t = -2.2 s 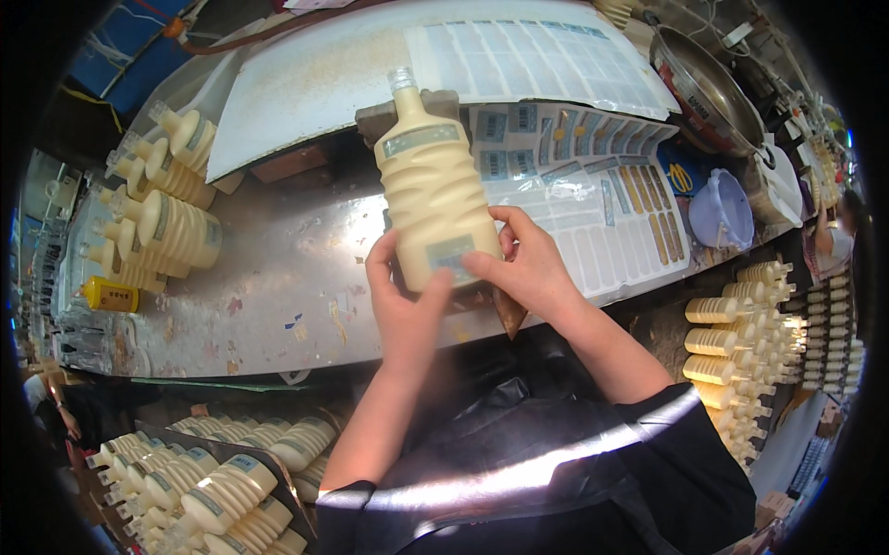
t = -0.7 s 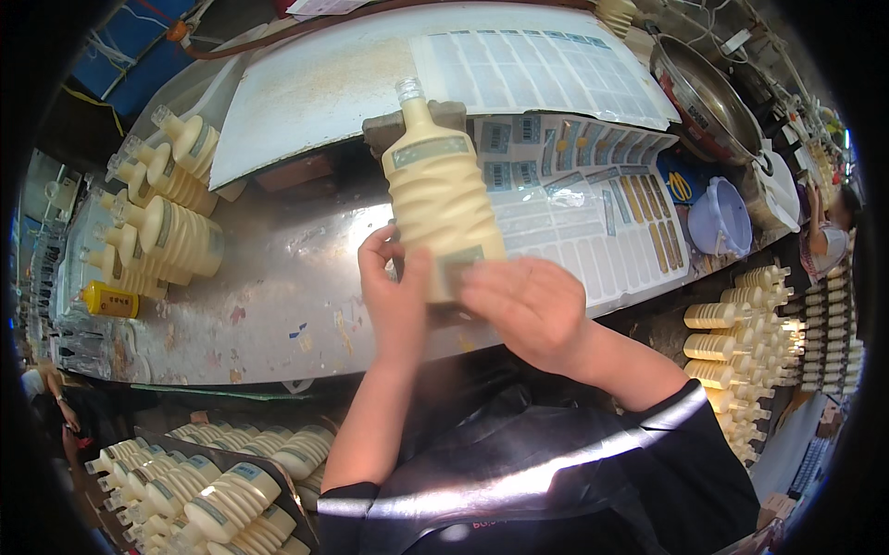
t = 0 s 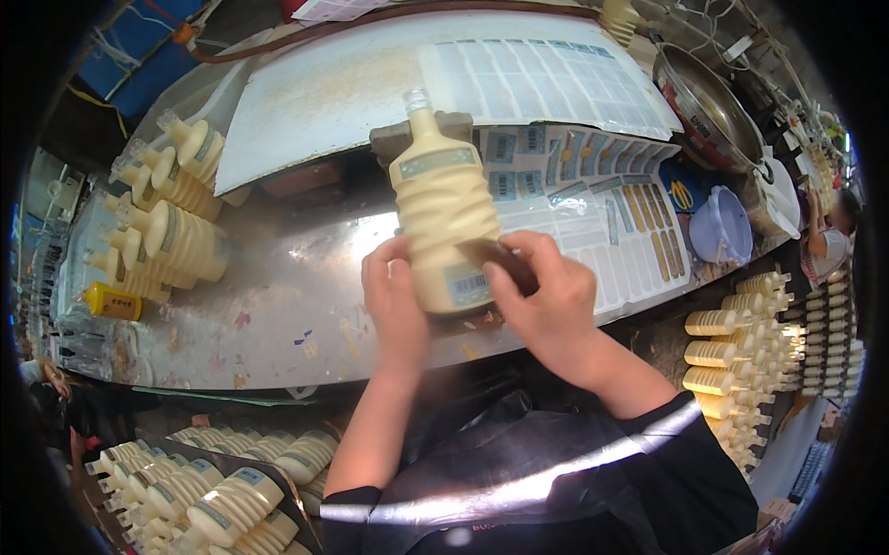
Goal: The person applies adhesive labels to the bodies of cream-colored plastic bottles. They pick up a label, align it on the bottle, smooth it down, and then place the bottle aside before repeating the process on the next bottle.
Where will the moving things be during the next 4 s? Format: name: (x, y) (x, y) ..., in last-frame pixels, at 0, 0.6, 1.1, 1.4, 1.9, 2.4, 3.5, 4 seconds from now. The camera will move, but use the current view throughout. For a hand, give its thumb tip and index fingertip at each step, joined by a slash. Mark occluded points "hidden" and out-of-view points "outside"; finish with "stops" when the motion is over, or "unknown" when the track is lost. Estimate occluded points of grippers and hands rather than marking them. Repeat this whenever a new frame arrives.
cream ribbed bottle: (447, 216) (450, 219) (451, 218) (456, 218) (317, 255) (205, 255) (212, 231) (218, 234)
brown scraper card: (500, 261) (499, 308) (459, 293) (469, 330) (579, 222) hidden hidden (731, 379)
left hand: (399, 260)/(406, 243) (395, 205)/(383, 184) (422, 120)/(403, 95) (431, 105)/(409, 89) (207, 201)/(204, 214) (144, 219)/(141, 224) (157, 178)/(155, 170) (410, 179)/(410, 157)
right hand: (494, 266)/(507, 241) (503, 338)/(500, 340) (466, 344)/(457, 332) (486, 343)/(472, 341) (585, 210)/(586, 178) (733, 301)/(727, 302) (741, 343)/(744, 352) (741, 344)/(746, 341)

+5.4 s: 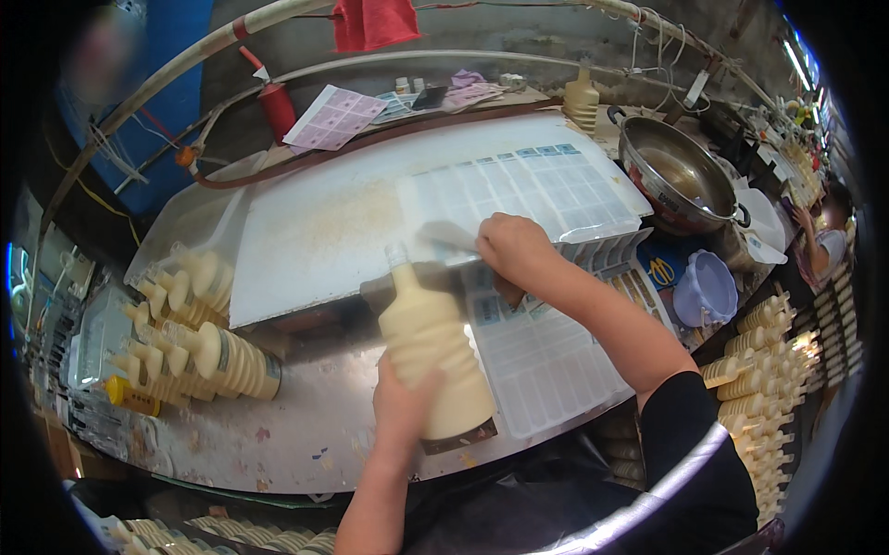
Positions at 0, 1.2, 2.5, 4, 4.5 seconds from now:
brown scraper card: (508, 290) (571, 390) (553, 387) (526, 440) (496, 348)
narrow blue-grey strip label: hidden hidden hidden (443, 383) (420, 318)
left hand: (438, 371)/(399, 347) (414, 387)/(371, 339) (421, 399)/(377, 358) (437, 393)/(427, 387) (388, 328)/(386, 323)
right hand: (482, 243)/(490, 246) (563, 352)/(561, 342) (549, 350)/(543, 334) (468, 401)/(455, 371) (446, 306)/(453, 309)

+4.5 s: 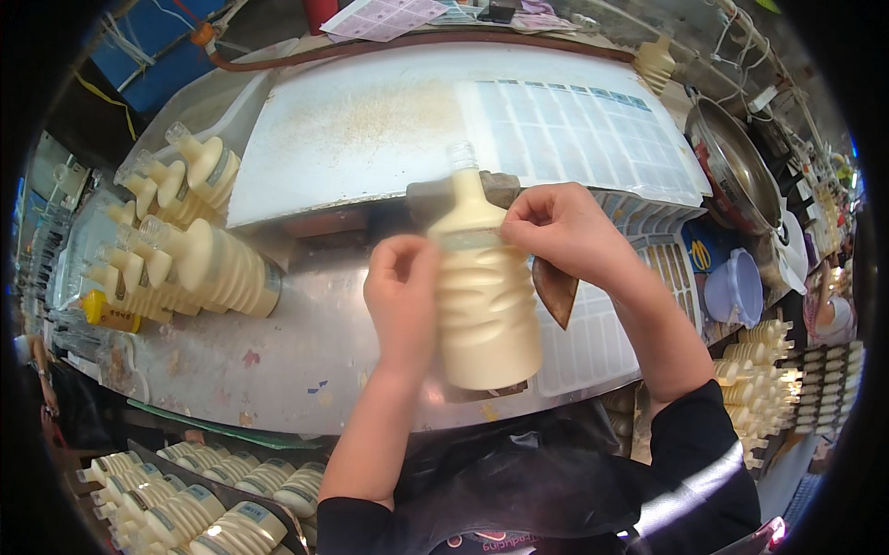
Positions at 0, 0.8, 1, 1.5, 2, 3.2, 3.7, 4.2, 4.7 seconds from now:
cream ribbed bottle: (482, 294) (482, 294) (491, 286) (499, 285) (502, 285) (487, 291) (492, 285) (498, 285) (501, 285)
brown scraper card: (554, 291) (553, 285) (562, 274) (539, 297) (547, 287) (551, 295) (542, 295) (544, 222) (530, 223)
left hand: (427, 247)/(424, 240) (434, 231)/(431, 223) (424, 235)/(426, 227) (424, 239)/(422, 226) (406, 241)/(422, 222) (427, 246)/(436, 218) (433, 239)/(432, 219) (401, 230)/(423, 215) (433, 237)/(429, 219)
right hand: (506, 231)/(511, 236) (507, 223)/(508, 221) (527, 208)/(513, 211) (499, 226)/(495, 221) (509, 222)/(492, 216) (521, 231)/(496, 214) (510, 222)/(492, 211) (541, 192)/(524, 181) (530, 216)/(531, 191)

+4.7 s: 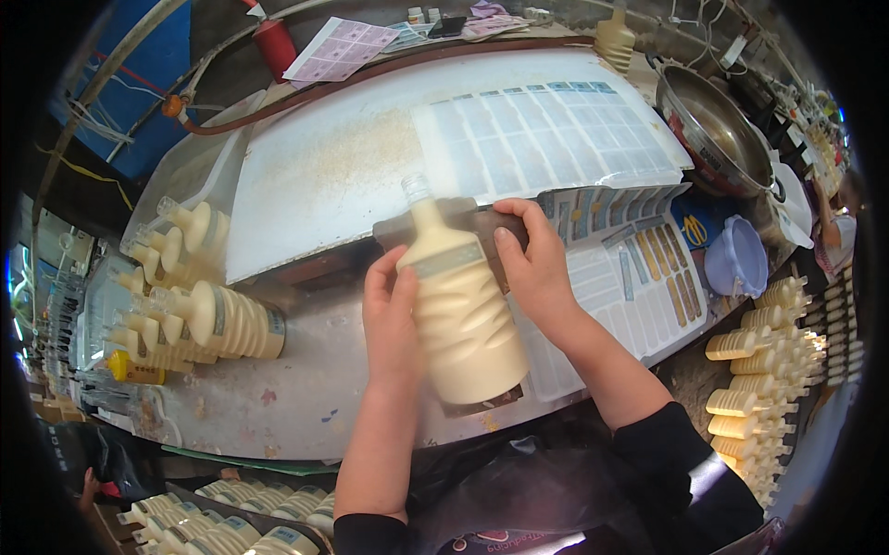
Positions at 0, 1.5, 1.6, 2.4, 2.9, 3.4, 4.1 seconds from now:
brown scraper card: (499, 239) (428, 253) (402, 242) (433, 188) (468, 191) (482, 191) (437, 200)
left hand: (407, 268)/(403, 250) (398, 265)/(417, 244) (406, 267)/(415, 245) (401, 259)/(419, 244) (411, 252)/(409, 249) (402, 258)/(404, 247) (476, 299)/(425, 261)
right hand: (496, 231)/(495, 207) (432, 251)/(426, 225) (431, 250)/(426, 227) (443, 204)/(438, 167) (475, 204)/(482, 163) (488, 203)/(491, 165) (451, 208)/(448, 172)

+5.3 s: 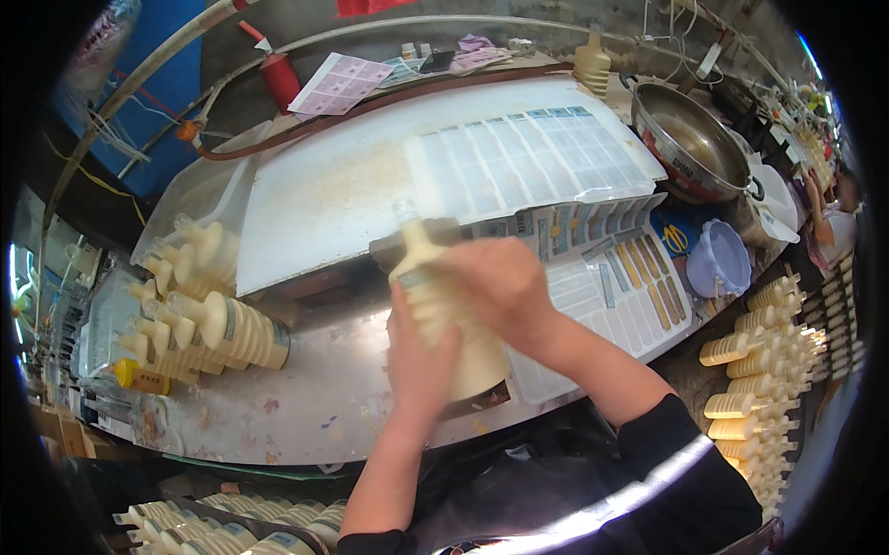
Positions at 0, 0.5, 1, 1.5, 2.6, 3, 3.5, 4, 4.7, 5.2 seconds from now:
brown scraper card: (447, 273) (468, 261) (566, 264) (577, 351) hidden hidden hidden hidden (520, 408) (522, 404)
square blue barcode label: hidden hidden hidden hidden (547, 373) (559, 390) (474, 385) (468, 383) stops
left hand: (454, 325)/(397, 281) (462, 331)/(397, 277) (456, 364)/(395, 317) (455, 369)/(393, 322) (445, 378)/(398, 343) (449, 388)/(410, 352) (443, 380)/(417, 348) (445, 362)/(415, 340) (451, 375)/(412, 346) (448, 373)/(413, 345)
right hand: (457, 280)/(454, 256) (477, 259)/(480, 237) (558, 207)/(552, 223) (564, 310)/(556, 290) (557, 400)/(552, 373) (578, 407)/(568, 387) (501, 387)/(494, 373) (500, 408)/(498, 392) (482, 364)/(501, 323) (486, 357)/(499, 321)

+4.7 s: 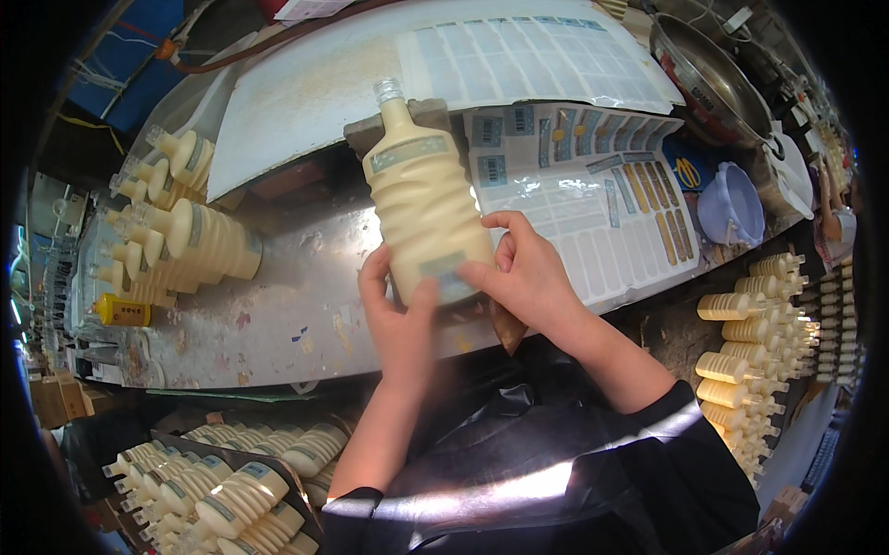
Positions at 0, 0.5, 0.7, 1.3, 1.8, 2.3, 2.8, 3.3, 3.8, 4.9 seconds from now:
brown scraper card: (507, 326) (510, 322) (522, 321) (513, 325) (509, 327) (498, 250) (499, 247) (499, 244) (428, 295) hidden
left hand: (430, 281)/(387, 248) (427, 279)/(390, 247) (416, 277)/(387, 245) (431, 279)/(386, 243) (446, 283)/(387, 245) (451, 285)/(388, 244) (396, 272)/(385, 241) (426, 259)/(385, 235) (395, 259)/(389, 237) (433, 290)/(392, 247)
right hand: (466, 270)/(490, 226) (471, 263)/(488, 225) (475, 264)/(484, 226) (467, 269)/(485, 226) (462, 273)/(488, 228) (491, 230)/(490, 210) (455, 323)/(442, 308) (505, 251)/(511, 221) (442, 337)/(434, 326) (453, 340)/(431, 329)

